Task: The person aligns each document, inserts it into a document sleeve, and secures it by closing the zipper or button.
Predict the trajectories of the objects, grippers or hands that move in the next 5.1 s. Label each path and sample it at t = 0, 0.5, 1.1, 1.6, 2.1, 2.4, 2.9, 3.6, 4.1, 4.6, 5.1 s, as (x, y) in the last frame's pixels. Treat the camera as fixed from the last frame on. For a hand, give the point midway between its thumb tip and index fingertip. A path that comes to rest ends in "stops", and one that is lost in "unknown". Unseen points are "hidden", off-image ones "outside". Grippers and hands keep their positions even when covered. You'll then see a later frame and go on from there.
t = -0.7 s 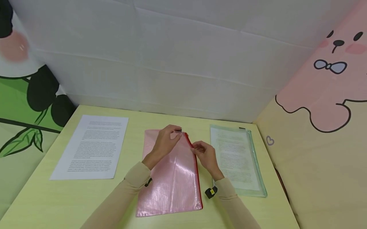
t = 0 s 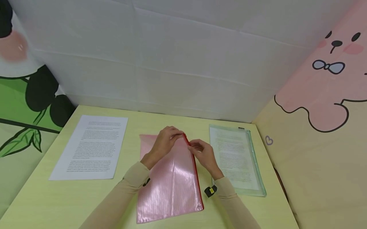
left hand: (178, 135) (178, 136) (178, 138) (178, 139) (179, 140) (178, 140) (177, 140) (177, 140) (175, 138) (173, 137) (169, 136)
right hand: (183, 145) (180, 137) (181, 139) (181, 139) (181, 140) (182, 140) (182, 140) (183, 142) (185, 147) (187, 151) (187, 155)

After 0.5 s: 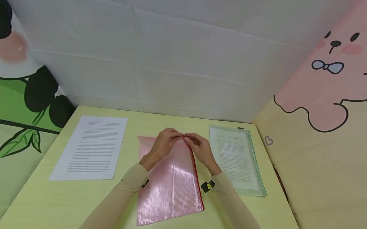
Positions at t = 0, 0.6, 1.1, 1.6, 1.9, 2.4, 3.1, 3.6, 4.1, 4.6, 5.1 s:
left hand: (178, 137) (178, 138) (178, 139) (179, 140) (178, 141) (177, 141) (176, 141) (174, 138) (172, 137) (169, 136) (166, 133)
right hand: (180, 137) (181, 139) (180, 139) (181, 140) (182, 140) (182, 140) (183, 142) (185, 147) (186, 152) (187, 156) (190, 160)

